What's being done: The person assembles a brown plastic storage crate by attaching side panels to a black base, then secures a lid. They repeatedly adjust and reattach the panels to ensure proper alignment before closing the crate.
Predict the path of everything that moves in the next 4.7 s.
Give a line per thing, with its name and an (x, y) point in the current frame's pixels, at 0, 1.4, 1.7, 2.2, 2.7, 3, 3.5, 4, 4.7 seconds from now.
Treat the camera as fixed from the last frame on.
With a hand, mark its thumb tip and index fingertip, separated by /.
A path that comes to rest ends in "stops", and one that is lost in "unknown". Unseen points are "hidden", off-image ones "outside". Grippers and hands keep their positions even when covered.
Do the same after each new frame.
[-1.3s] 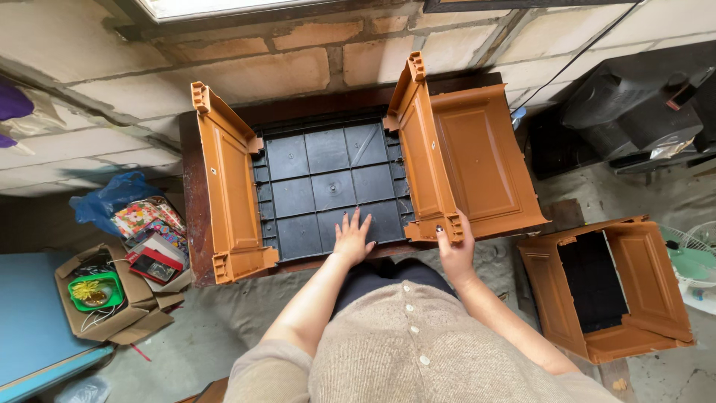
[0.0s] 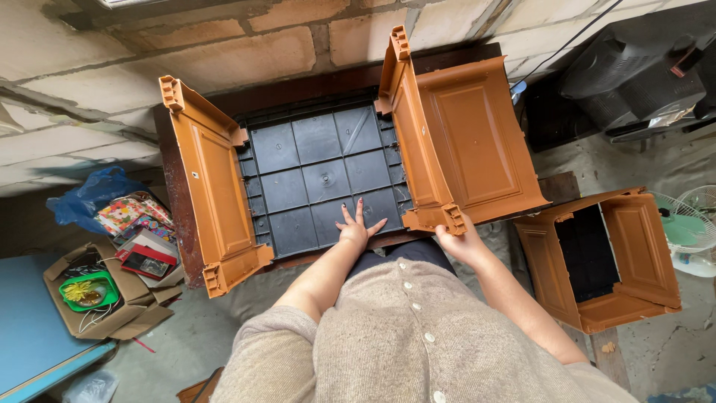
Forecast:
black plastic crate base: (324, 179) (324, 179) (324, 179) (308, 160) (298, 173) (300, 176) (284, 158) (279, 129) (289, 123)
brown plastic side panel: (417, 146) (419, 156) (416, 154) (418, 145) (416, 162) (421, 175) (417, 167) (409, 159) (420, 155)
brown plastic side panel: (213, 193) (213, 193) (213, 193) (206, 220) (168, 228) (169, 232) (161, 235) (161, 229) (181, 241)
left hand: (360, 236)/(386, 218) (364, 238)/(384, 217) (365, 223)/(368, 194) (339, 167)/(330, 133) (246, 97)/(240, 102) (242, 106)/(237, 108) (222, 89)/(216, 92) (210, 78)/(202, 74) (224, 90)/(211, 87)
right hand: (440, 228)/(440, 228) (393, 60)/(394, 46) (389, 68)/(392, 53) (394, 60)/(391, 37) (407, 93)/(404, 72) (429, 117)/(430, 97) (444, 148)/(454, 135) (441, 173)/(456, 169) (438, 202)/(454, 202)

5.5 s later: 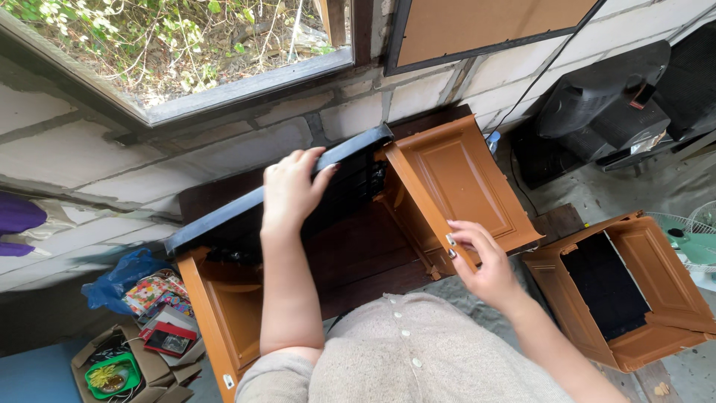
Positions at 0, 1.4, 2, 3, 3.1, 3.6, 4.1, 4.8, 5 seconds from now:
black plastic crate base: (293, 204) (294, 214) (290, 222) (292, 215) (289, 216) (291, 216) (291, 214) (283, 212) (282, 212)
brown plastic side panel: (420, 213) (438, 233) (436, 232) (426, 239) (433, 238) (424, 241) (432, 241) (416, 228) (413, 228)
left hand: (333, 166)/(320, 151) (392, 159)/(385, 146) (391, 158)/(382, 146) (395, 158)/(388, 144) (394, 158)/(386, 144) (396, 157)/(388, 143) (397, 160)/(391, 145) (389, 137)/(379, 132) (389, 136)/(377, 132)
right hand: (454, 254)/(451, 234) (409, 193)/(413, 163) (408, 192)/(412, 162) (404, 194)/(413, 169) (407, 196)/(415, 165) (403, 193)/(415, 165) (408, 198)/(418, 168) (389, 177)/(395, 159) (386, 178)/(395, 161)

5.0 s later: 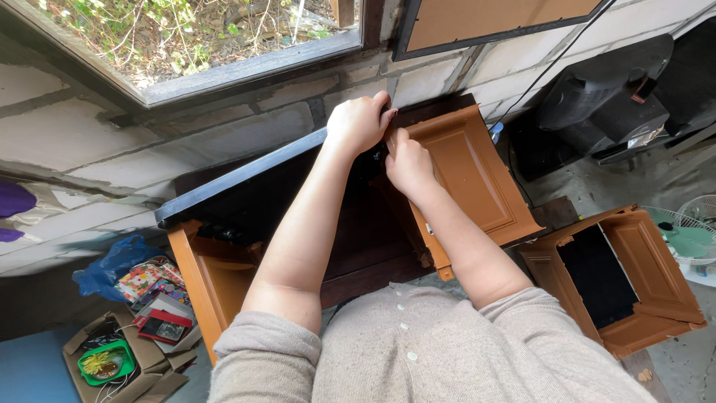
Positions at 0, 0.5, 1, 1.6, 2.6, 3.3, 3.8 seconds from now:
black plastic crate base: (282, 188) (279, 189) (278, 188) (282, 186) (278, 189) (263, 185) (274, 182)
brown plastic side panel: (415, 209) (419, 212) (419, 212) (422, 209) (422, 212) (402, 205) (398, 208)
brown plastic side panel: (216, 283) (213, 285) (213, 285) (215, 280) (210, 286) (197, 301) (193, 311)
left hand: (395, 111)/(382, 107) (395, 115)/(381, 111) (394, 116)/(382, 112) (396, 114)/(384, 110) (393, 117)/(381, 109) (342, 104)/(344, 84) (309, 104)/(313, 79)
right hand: (390, 156)/(399, 139) (393, 162)/(402, 141) (395, 164)/(403, 138) (401, 166)/(411, 135) (394, 166)/(406, 138) (430, 184)/(432, 179) (420, 173)/(414, 173)

